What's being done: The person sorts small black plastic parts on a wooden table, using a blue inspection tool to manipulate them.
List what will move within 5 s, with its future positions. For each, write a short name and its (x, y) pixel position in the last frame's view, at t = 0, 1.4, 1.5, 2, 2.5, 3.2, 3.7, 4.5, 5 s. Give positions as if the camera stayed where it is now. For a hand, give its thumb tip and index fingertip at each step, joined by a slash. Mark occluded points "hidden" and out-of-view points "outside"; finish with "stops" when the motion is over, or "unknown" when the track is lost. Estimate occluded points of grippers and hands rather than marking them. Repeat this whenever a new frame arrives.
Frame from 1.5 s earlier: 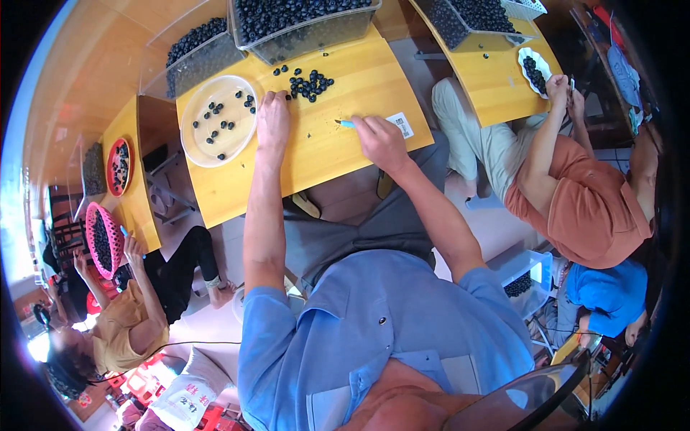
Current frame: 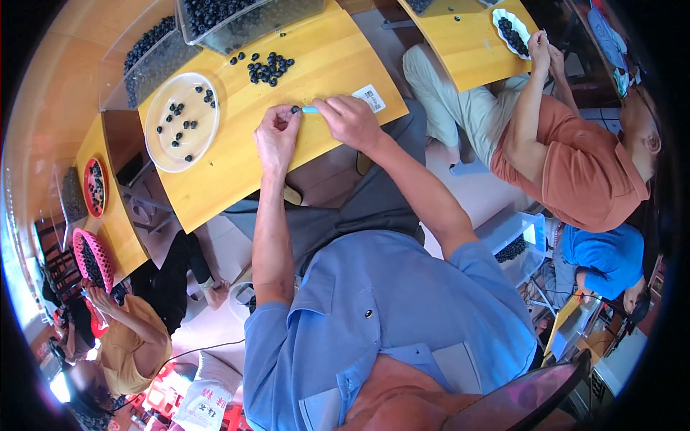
blue inspection tool: (309, 110) (314, 93) (314, 92) (313, 91) (313, 91) (314, 87) (319, 81) (305, 98) (302, 109)
small black plastic part: hidden hidden hidden (271, 88) (255, 98) (327, 100) (329, 97) (278, 110) (288, 112)
left hand: (297, 112)/(291, 109) (187, 126)/(175, 116) (213, 111)/(203, 99) (274, 90)/(268, 84) (254, 101)/(253, 94) (311, 112)/(304, 103) (330, 104)/(326, 93) (282, 113)/(279, 101) (290, 116)/(283, 107)
right hand: (326, 112)/(318, 102) (333, 98)/(324, 85) (333, 97)/(324, 83) (332, 96)/(324, 85) (332, 97)/(322, 85) (332, 96)/(324, 81) (335, 91)/(329, 76) (322, 104)/(313, 90) (320, 112)/(311, 101)

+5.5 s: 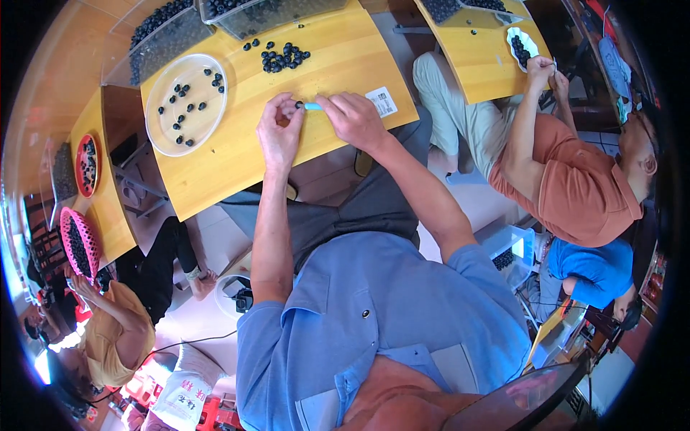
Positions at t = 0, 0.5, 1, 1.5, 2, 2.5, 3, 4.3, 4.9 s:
small black plastic part: (299, 105) (299, 105) (299, 105) (285, 104) hidden hidden hidden hidden hidden
small black plastic part: hidden hidden hidden hidden hidden (282, 84) (280, 95) (296, 102) (299, 103)
left hand: (301, 109)/(289, 95) (303, 110)/(289, 95) (301, 109)/(287, 97) (286, 109)/(277, 102) (238, 82)/(239, 69) (266, 78)/(265, 71) (281, 99)/(274, 92) (299, 105)/(292, 94) (302, 107)/(290, 92)

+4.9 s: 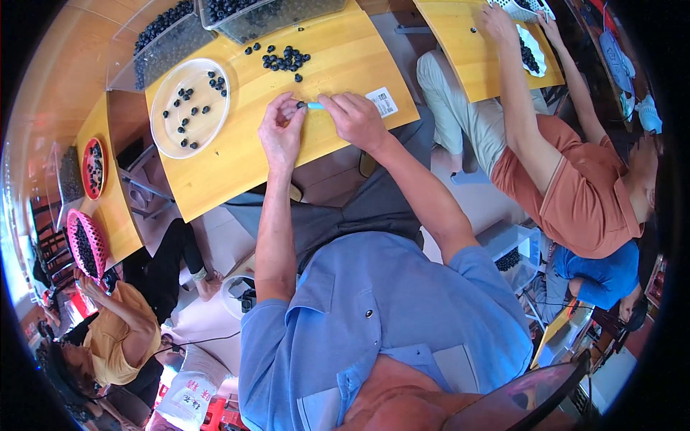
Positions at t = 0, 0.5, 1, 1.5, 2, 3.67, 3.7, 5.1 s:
blue inspection tool: (315, 106) (318, 95) (323, 88) (330, 88) (323, 88) (313, 107) (313, 107) (315, 98)
small black plastic part: (301, 105) (285, 105) hidden hidden hidden hidden hidden hidden
small black plastic part: (298, 78) (298, 78) (298, 78) (296, 82) hidden (301, 106) (301, 107) hidden
left hand: (303, 109)/(291, 94) (285, 110)/(276, 101) (261, 89)/(264, 78) (293, 88)/(294, 84) (293, 94)/(288, 89) (302, 110)/(290, 94) (302, 111)/(290, 95) (263, 74)/(262, 67)
right hand: (332, 110)/(323, 98) (334, 104)/(326, 90) (340, 96)/(332, 83) (343, 96)/(338, 84) (340, 96)/(331, 82) (331, 111)/(321, 99) (331, 111)/(322, 99) (334, 104)/(327, 94)

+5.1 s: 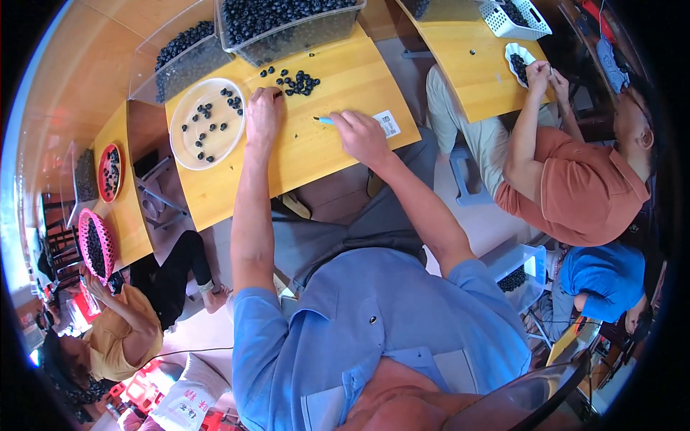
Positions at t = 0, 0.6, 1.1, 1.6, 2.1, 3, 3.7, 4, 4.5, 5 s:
small black plastic part: (277, 94) (282, 93) (294, 111) (305, 120) (311, 124) (227, 115) hidden hidden hidden hidden
small black plastic part: (263, 73) (263, 73) (263, 73) (263, 73) (263, 73) (263, 73) (279, 95) (285, 103) (290, 111) (306, 125)
left hand: (278, 96)/(277, 90) (283, 97)/(279, 89) (297, 115)/(291, 109) (308, 124)/(302, 116) (314, 128)/(305, 115) (231, 119)/(227, 114) (263, 86)/(265, 84) (282, 105)/(283, 102) (292, 115)/(289, 112) (308, 127)/(303, 125)

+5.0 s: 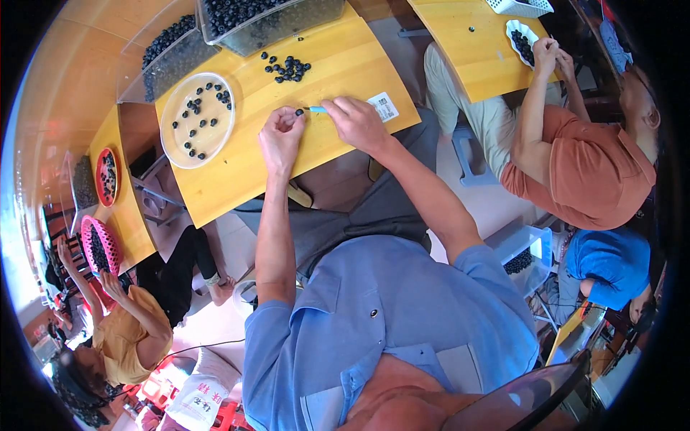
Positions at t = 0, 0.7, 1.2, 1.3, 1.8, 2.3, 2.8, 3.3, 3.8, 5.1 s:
small black plastic part: (299, 112) (301, 113) (300, 116) (299, 117) (237, 114) hidden hidden hidden hidden hidden
small black plastic part: hidden hidden hidden hidden hidden (279, 80) (277, 87) (282, 98) (300, 112) (222, 119)
left hand: (301, 115)/(296, 113) (304, 117)/(297, 112) (303, 121)/(298, 115) (302, 121)/(297, 115) (239, 119)/(234, 115) (278, 86)/(278, 77) (276, 90)/(273, 86) (284, 100)/(277, 95) (302, 116)/(295, 112) (226, 122)/(220, 120)

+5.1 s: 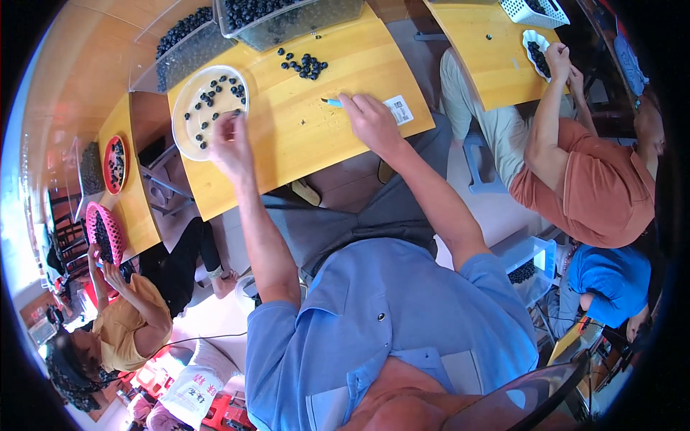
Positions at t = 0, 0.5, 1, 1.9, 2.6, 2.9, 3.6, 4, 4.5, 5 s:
small black plastic part: (285, 65) (285, 65) (283, 87) (316, 102) (322, 107) (319, 107) (221, 107) hidden hidden hidden
small black plastic part: (281, 52) (281, 52) (281, 52) (281, 52) (281, 52) (281, 52) (281, 52) (281, 52) (285, 69) (290, 87)
left hand: (240, 115)/(233, 113) (281, 70)/(278, 59) (291, 88)/(284, 84) (319, 105)/(309, 103) (323, 110)/(315, 106) (322, 111)/(315, 107) (226, 111)/(218, 108) (276, 63)/(279, 50) (285, 76)/(277, 75) (291, 89)/(285, 86)

